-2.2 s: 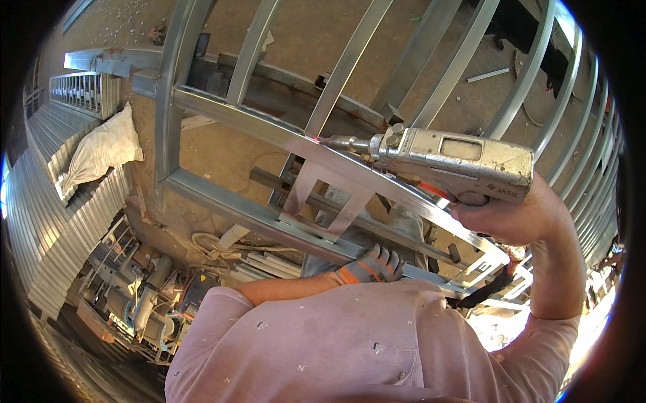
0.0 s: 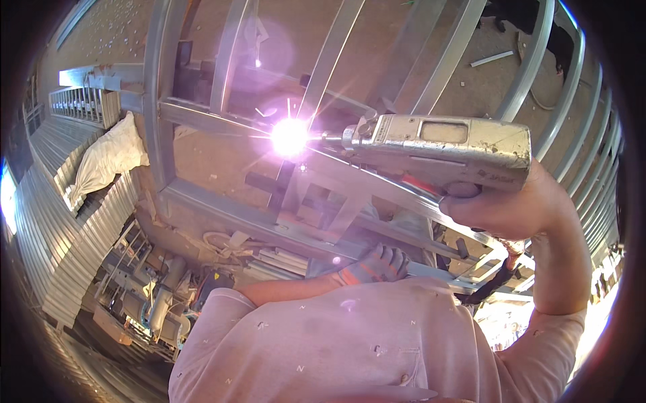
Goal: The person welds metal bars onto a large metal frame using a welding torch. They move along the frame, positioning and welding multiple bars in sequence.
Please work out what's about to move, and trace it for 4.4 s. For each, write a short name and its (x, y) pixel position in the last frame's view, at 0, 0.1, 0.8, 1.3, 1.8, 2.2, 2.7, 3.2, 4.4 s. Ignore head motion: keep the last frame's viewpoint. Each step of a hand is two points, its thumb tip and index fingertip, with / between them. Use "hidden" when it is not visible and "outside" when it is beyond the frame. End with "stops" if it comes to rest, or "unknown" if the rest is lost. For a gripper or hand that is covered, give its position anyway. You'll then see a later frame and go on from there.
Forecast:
silver handheld laser welding torch: (440, 149) (440, 149) (438, 148) (430, 152) (431, 151) (506, 173) (493, 187) (492, 179) (494, 181)
left hand: (399, 270)/(399, 255) (400, 270)/(399, 255) (396, 269)/(398, 255) (398, 267)/(400, 253) (397, 265)/(399, 253) (399, 265)/(393, 254) (390, 269)/(393, 255) (388, 270)/(393, 257) (385, 271)/(391, 257)
right hand: (450, 216)/(426, 153) (452, 216)/(429, 154) (453, 209)/(431, 156) (445, 215)/(425, 154) (447, 214)/(429, 159) (499, 232)/(492, 186) (498, 236)/(487, 192) (498, 233)/(481, 190) (506, 231)/(488, 195)

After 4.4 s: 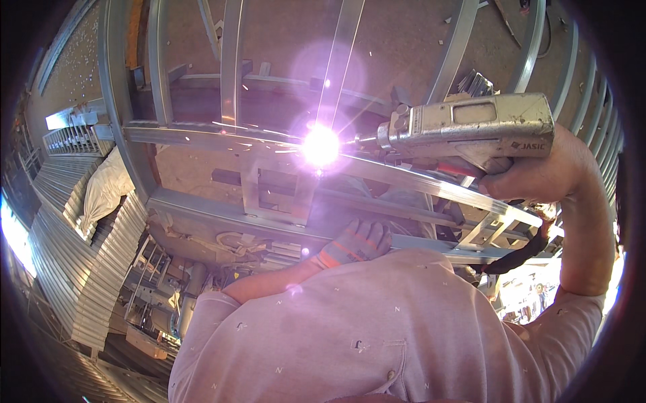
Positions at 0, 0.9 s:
silver handheld laser welding torch: (467, 130) (525, 145)
right hand: (492, 187)/(463, 148) (529, 202)/(513, 156)

